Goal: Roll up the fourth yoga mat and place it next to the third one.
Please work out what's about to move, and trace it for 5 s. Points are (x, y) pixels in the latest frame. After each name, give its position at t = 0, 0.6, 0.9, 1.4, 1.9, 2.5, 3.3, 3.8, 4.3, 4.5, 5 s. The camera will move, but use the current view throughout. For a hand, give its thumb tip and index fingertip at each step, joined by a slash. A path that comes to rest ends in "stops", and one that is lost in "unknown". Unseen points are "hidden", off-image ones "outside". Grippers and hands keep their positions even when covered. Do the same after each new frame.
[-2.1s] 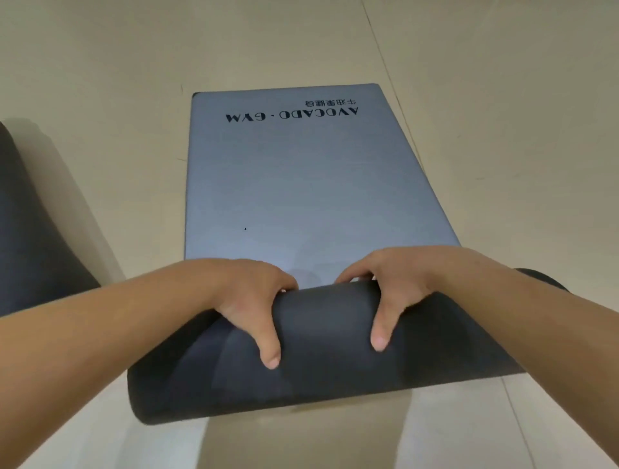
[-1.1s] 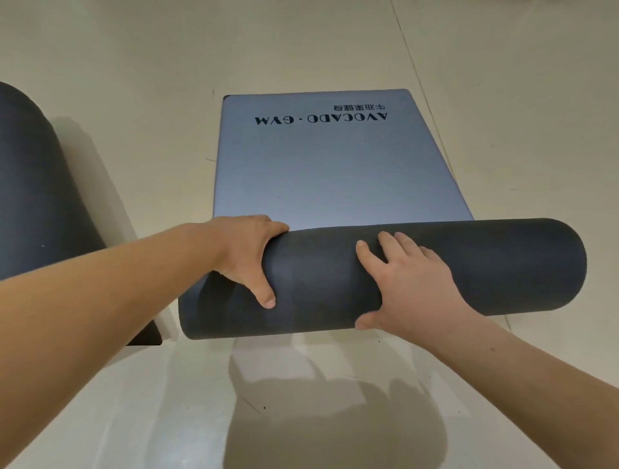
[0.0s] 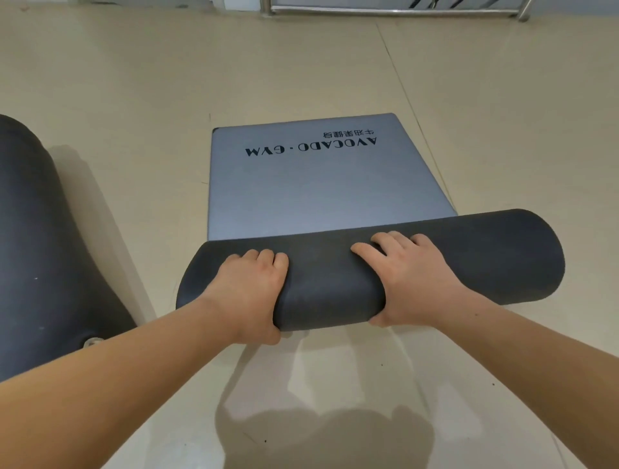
dark gray yoga mat with blue printed face: (368, 273) (371, 349) (361, 321) (346, 278) (348, 263) (338, 281) (288, 255) (251, 251) (132, 261) (128, 262) (125, 258)
left hand: (279, 331)/(278, 277) (267, 350)/(263, 303) (258, 338)/(232, 316) (255, 354)/(244, 266) (242, 339)/(239, 262) (271, 346)/(275, 330) (218, 355)/(210, 288) (246, 360)/(202, 328) (172, 381)/(147, 371) (172, 382)/(147, 383) (172, 378)/(165, 373)
right hand: (366, 326)/(356, 252) (362, 338)/(366, 289) (349, 352)/(348, 257) (307, 291)/(313, 243) (317, 315)/(308, 222) (334, 301)/(346, 239) (291, 281)/(302, 243) (260, 322)/(289, 239) (170, 289)/(201, 247) (169, 294)/(204, 251) (194, 317)/(223, 262)

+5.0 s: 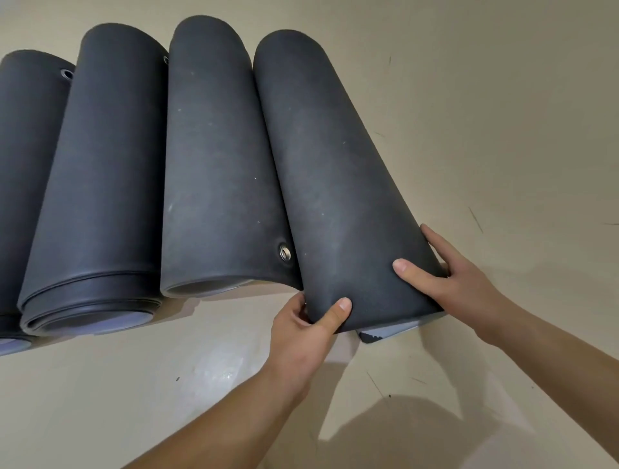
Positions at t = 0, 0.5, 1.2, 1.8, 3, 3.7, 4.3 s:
dark gray yoga mat with blue printed face: (337, 184) (337, 181) (337, 178) (341, 175) (331, 174) (337, 181) (326, 176)
left hand: (344, 306)/(331, 298) (333, 312)/(325, 303) (336, 304)/(340, 314) (307, 306)/(318, 322) (307, 302)/(312, 327) (335, 264)/(325, 282) (346, 289)/(338, 283)
right hand: (395, 262)/(419, 218) (389, 281)/(419, 223) (408, 257)/(425, 219) (406, 263)/(424, 216) (392, 256)/(415, 213) (396, 238)/(415, 194) (369, 241)/(383, 196)

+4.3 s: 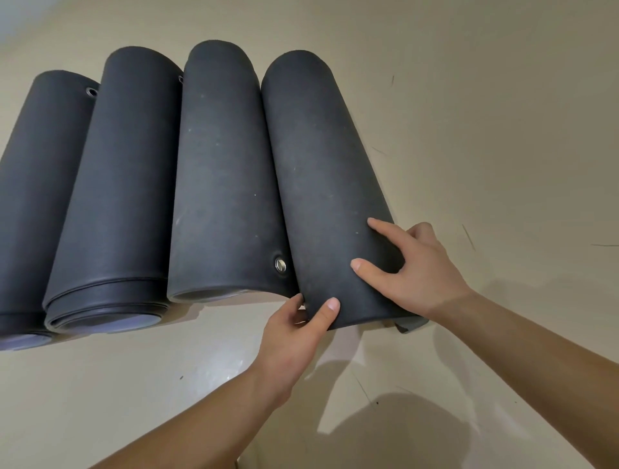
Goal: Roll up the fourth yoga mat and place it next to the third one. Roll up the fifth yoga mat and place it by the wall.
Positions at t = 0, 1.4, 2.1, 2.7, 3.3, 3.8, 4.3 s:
dark gray yoga mat with blue printed face: (329, 189) (327, 229) stops
dark gray rolled yoga mat with eyelets: (37, 198) (37, 198) (37, 198) (37, 198) (37, 198) (37, 198) (48, 192)

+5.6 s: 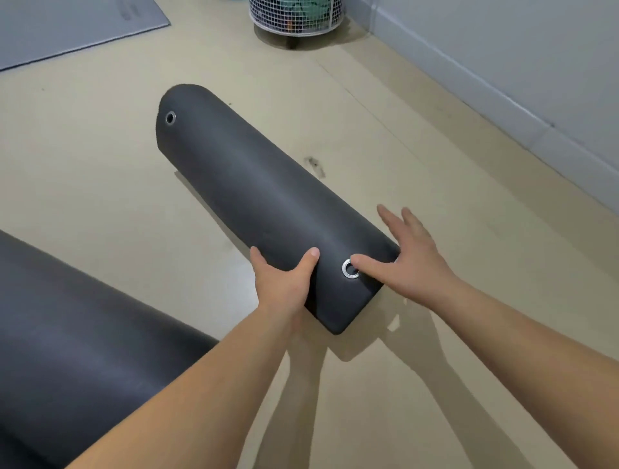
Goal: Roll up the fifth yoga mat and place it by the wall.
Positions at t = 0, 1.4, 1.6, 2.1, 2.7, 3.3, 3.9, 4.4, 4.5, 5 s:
dark gray rolled yoga mat with eyelets: (266, 203) (475, 312) (484, 332) (470, 344) (479, 347) (472, 297) (458, 291) (444, 295) (444, 295) (437, 293)
left hand: (319, 246)/(265, 239) (337, 314)/(387, 284) (361, 296)/(340, 238) (340, 298)/(307, 239) (391, 369)/(423, 294) (455, 346)/(470, 308) (480, 391)/(485, 333) outside/(512, 444) outside/(512, 446) outside/(515, 458)
right hand: (353, 261)/(381, 205) (420, 360)/(415, 267) (412, 396)/(414, 323) (397, 371)/(404, 267) (504, 412)/(503, 295) (487, 351)/(536, 265) outside outside outside outside

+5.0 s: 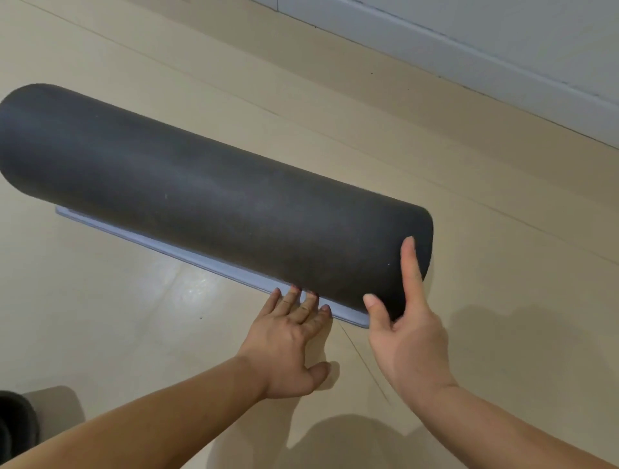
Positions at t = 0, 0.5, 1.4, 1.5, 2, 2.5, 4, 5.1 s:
dark gray rolled yoga mat with eyelets: (218, 201) (204, 203) (118, 231) (127, 223) (322, 205) (618, 208) outside outside
left hand: (331, 362)/(332, 300) (286, 277)/(281, 245) (172, 218)/(149, 227) (173, 218)/(155, 225) (297, 203)/(272, 218) (432, 222)/(458, 135) outside/(597, 147) (580, 164)/(591, 90)
right hand: (369, 298)/(409, 244) (362, 294)/(404, 234) (232, 292)/(197, 174) (240, 291)/(206, 171) (355, 266)/(340, 163) (557, 280)/(593, 186) outside outside

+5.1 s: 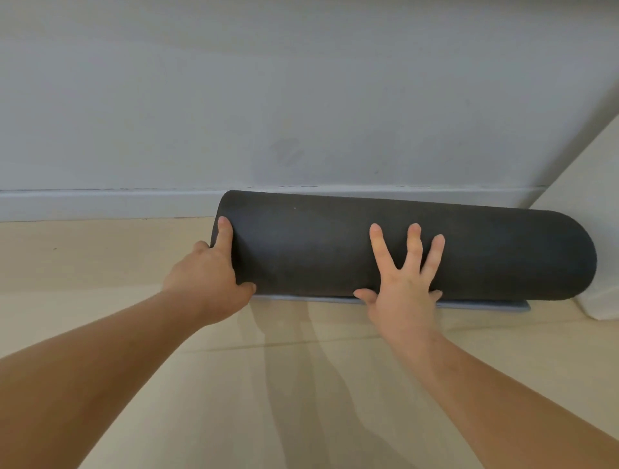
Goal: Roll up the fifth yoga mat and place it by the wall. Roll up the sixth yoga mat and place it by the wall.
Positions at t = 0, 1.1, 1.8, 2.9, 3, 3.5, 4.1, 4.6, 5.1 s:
dark gray rolled yoga mat with eyelets: (397, 250) (324, 261) hidden hidden hidden hidden hidden hidden hidden
left hand: (257, 277)/(221, 210) outside/(31, 468) unknown
right hand: (359, 289)/(377, 226) (96, 426)/(139, 373) unknown

